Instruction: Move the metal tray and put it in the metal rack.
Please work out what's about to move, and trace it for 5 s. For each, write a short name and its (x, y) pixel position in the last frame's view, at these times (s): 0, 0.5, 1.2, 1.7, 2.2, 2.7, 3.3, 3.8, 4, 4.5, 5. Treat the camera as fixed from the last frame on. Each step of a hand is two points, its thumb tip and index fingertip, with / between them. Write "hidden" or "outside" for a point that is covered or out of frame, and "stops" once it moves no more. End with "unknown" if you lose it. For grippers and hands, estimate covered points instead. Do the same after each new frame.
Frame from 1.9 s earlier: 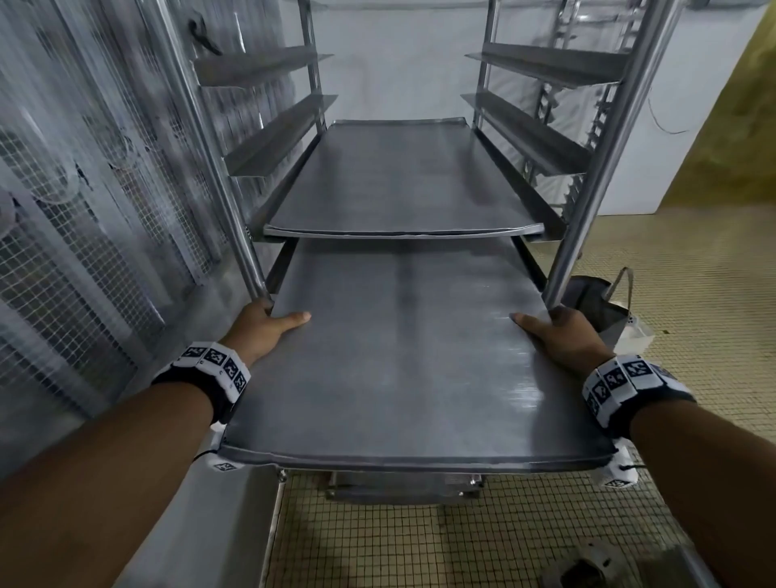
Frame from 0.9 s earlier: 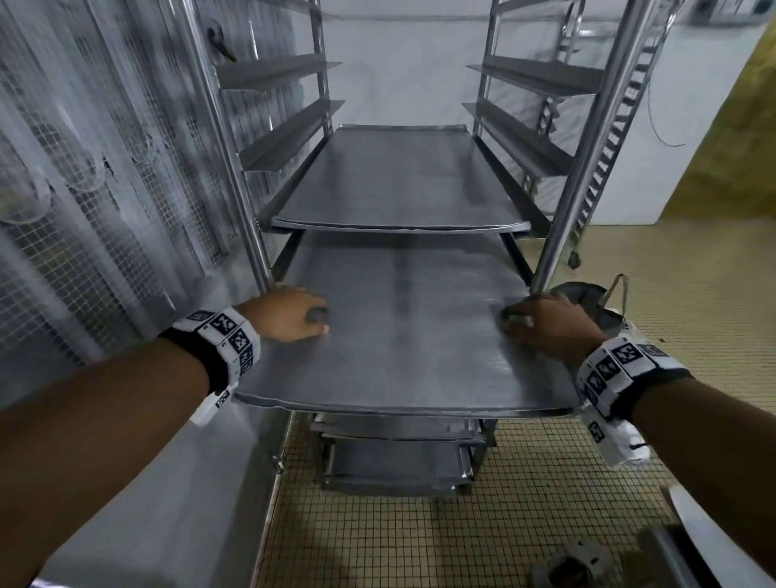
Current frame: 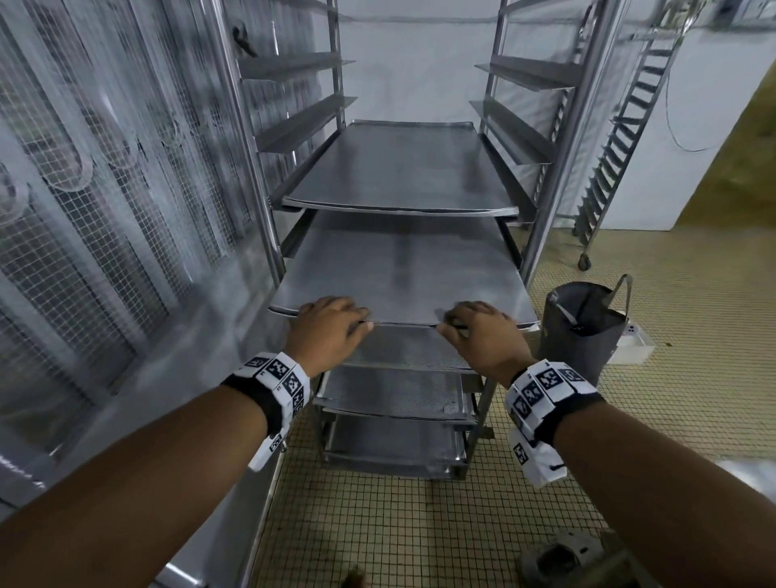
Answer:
flat metal tray: (404, 249) (398, 237) (397, 234) (386, 238) (386, 238) hidden hidden hidden hidden hidden hidden
left hand: (370, 323)/(366, 316) (369, 287)/(366, 286) (371, 255)/(370, 253) (422, 298)/(416, 268) (655, 488)/(651, 481) outside/(729, 559) outside/(766, 481) outside outside outside outside
right hand: (441, 325)/(445, 318) (433, 286)/(433, 279) (428, 255)/(427, 252) (454, 307)/(463, 291) outside outside outside outside outside unknown

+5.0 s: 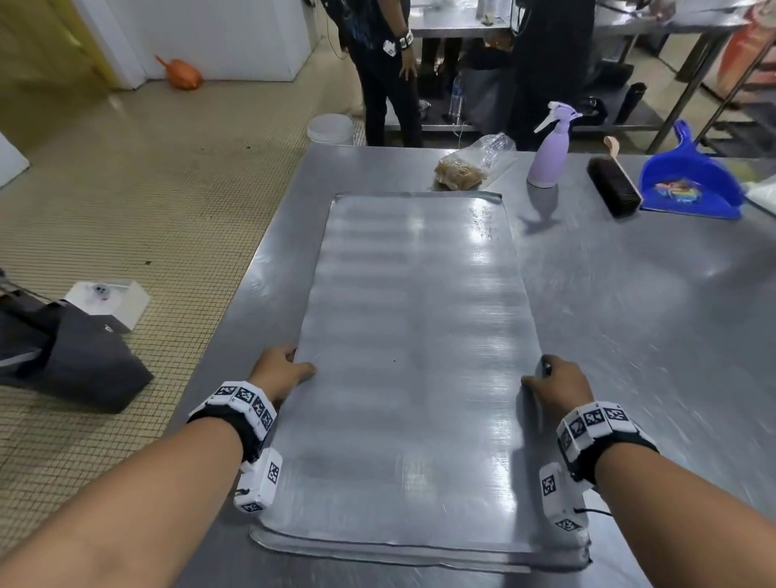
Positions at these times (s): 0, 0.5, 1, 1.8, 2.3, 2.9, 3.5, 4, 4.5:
flat metal tray: (418, 346) (425, 345) (432, 347) (433, 428) (448, 526) outside outside outside outside
left hand: (314, 369)/(311, 360) (326, 398)/(321, 384) (344, 417)/(302, 382) (330, 511)/(287, 462) outside/(277, 560) outside outside outside outside
right hand: (526, 381)/(537, 379) (533, 374)/(549, 377) (530, 403)/(562, 405) (559, 525)/(600, 493) outside outside outside outside (706, 567)/(709, 561)

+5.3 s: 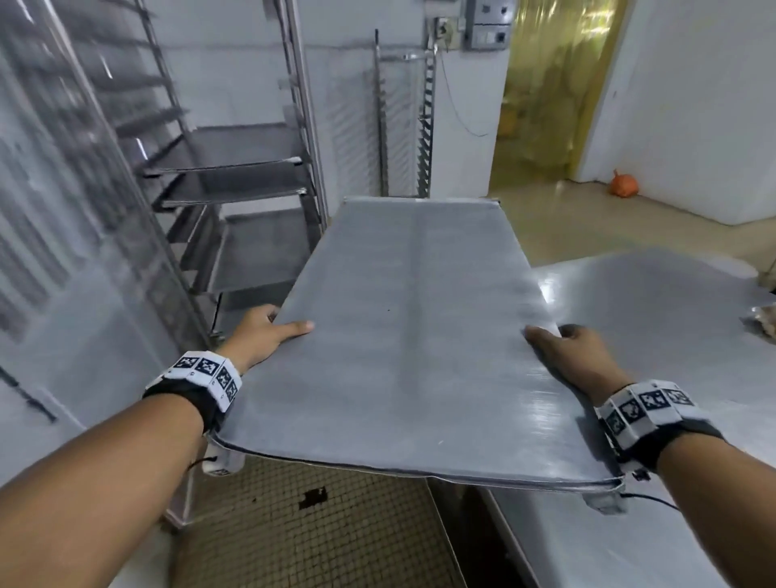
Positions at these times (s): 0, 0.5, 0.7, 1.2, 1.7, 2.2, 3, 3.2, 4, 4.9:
flat metal tray: (418, 318) (273, 329) (244, 324) (208, 290) (218, 274) (239, 251) (240, 240) (241, 236) (244, 230) (235, 218)
left hand: (313, 326)/(300, 325) (158, 369)/(145, 371) (134, 366)/(115, 368) (121, 320)/(103, 328) (146, 308)/(132, 315) (169, 282)/(165, 287) (181, 256)/(175, 264) (185, 255)/(180, 259) (192, 242)/(185, 249) (213, 277)/(203, 266)
right hand: (525, 326)/(540, 350) (381, 316)/(405, 328) (348, 310)/(366, 320) (304, 289)/(329, 302) (293, 272)/(319, 287) (306, 252)/(319, 262) (299, 236)/(316, 244) (301, 235)/(314, 243) (298, 225)/(312, 234) (280, 262)/(288, 252)

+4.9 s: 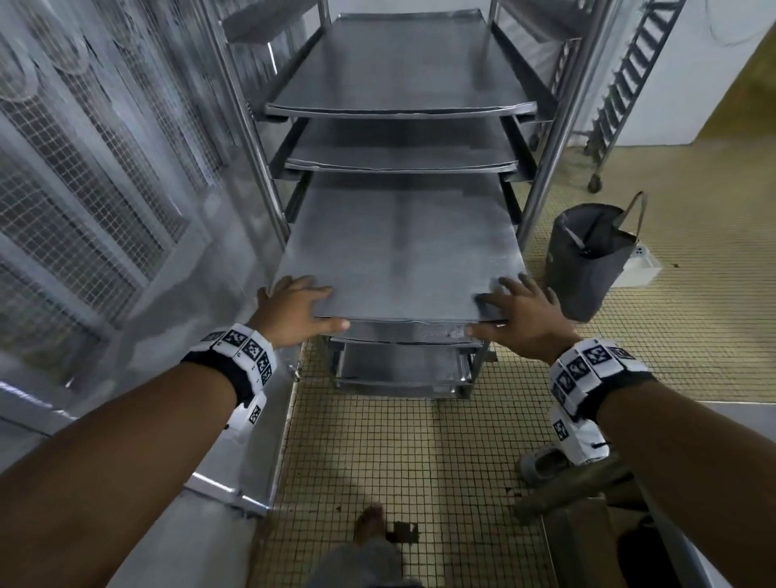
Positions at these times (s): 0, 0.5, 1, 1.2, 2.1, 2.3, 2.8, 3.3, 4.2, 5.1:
flat metal tray: (403, 142) (403, 142) (403, 142) (403, 142) (403, 142) (403, 142) (403, 142) (393, 136) (444, 150) (416, 133)
flat metal tray: (404, 230) (406, 219) (400, 195) (400, 193) (396, 194) (396, 194) (396, 194) (392, 186) (440, 202) (414, 182)
tall wheeled metal rack: (404, 127) (404, 127) (404, 127) (404, 127) (404, 127) (404, 127) (393, 58) (384, 24) (462, 21) (425, 16)
left hand: (349, 325)/(333, 287) (358, 294)/(357, 280) (363, 244)/(358, 240) (363, 230)/(360, 229) (352, 260)/(347, 226) (318, 225)/(308, 214) outside outside outside outside
right hand: (466, 328)/(474, 295) (467, 291)/(465, 288) (453, 244)/(450, 240) (451, 229)/(449, 227) (444, 242)/(460, 229) (489, 205)/(506, 222) outside outside outside outside

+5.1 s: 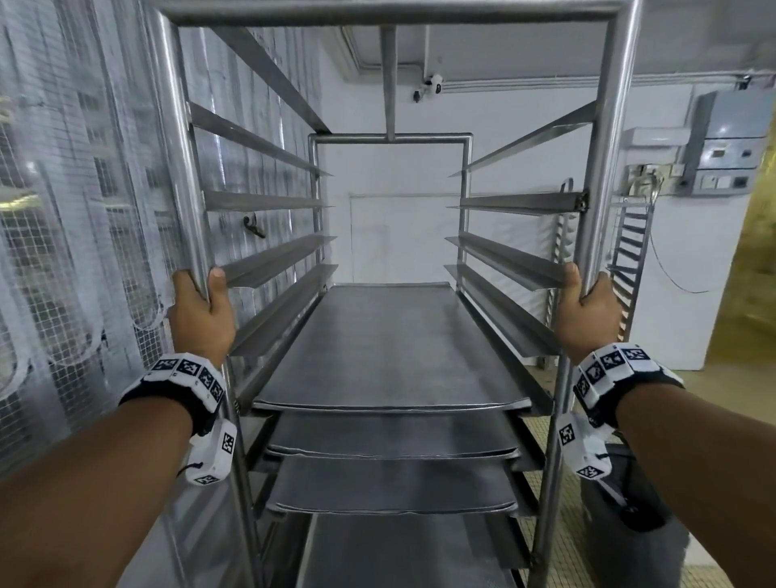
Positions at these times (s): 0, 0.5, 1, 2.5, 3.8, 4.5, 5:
flat metal tray: (392, 434) (380, 393) (405, 372) (399, 329) (397, 297) (405, 284) (409, 279)
flat metal tray: (390, 485) (378, 433) (402, 405) (398, 353) (396, 314) (404, 298) (409, 292)
tall wheeled metal rack: (393, 349) (380, 315) (402, 301) (399, 273) (397, 254) (405, 246) (410, 243)
left hand: (211, 268)/(201, 287) (240, 252)/(233, 267) (281, 248)/(271, 261) (312, 236)/(303, 244) (333, 229)/(326, 234) (349, 225)/(344, 231) (357, 224)/(351, 229)
right hand: (577, 266)/(592, 275) (530, 256)/(537, 280) (538, 248)/(545, 267) (494, 237)/(502, 248) (466, 231)/(471, 237) (461, 226)/(468, 233) (463, 225)/(468, 230)

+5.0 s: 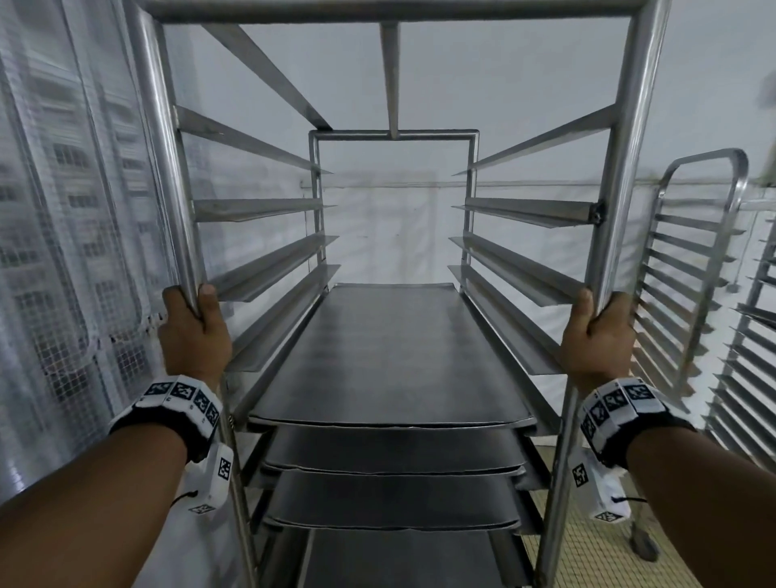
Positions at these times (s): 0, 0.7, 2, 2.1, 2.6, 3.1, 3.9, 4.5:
flat metal tray: (393, 450) (396, 373) (426, 315) (424, 313) (414, 307) (412, 306) (417, 306) (417, 312)
flat metal tray: (392, 501) (394, 404) (427, 333) (424, 332) (413, 325) (409, 324) (415, 324) (416, 334)
tall wheeled metal rack: (394, 349) (396, 308) (425, 272) (423, 271) (414, 268) (411, 267) (416, 266) (418, 276)
left hand: (199, 286)/(192, 299) (262, 259)/(255, 270) (328, 240)/(320, 250) (328, 239)/(320, 247) (329, 236)/(321, 244) (328, 236)/(322, 244) (334, 236)/(327, 244) (341, 248)/(330, 254)
right hand: (594, 292)/(603, 304) (543, 264)/(551, 278) (521, 243)/(527, 254) (518, 242)/(524, 253) (509, 240)/(515, 251) (506, 239)/(512, 250) (509, 240)/(517, 245) (501, 247)/(515, 250)

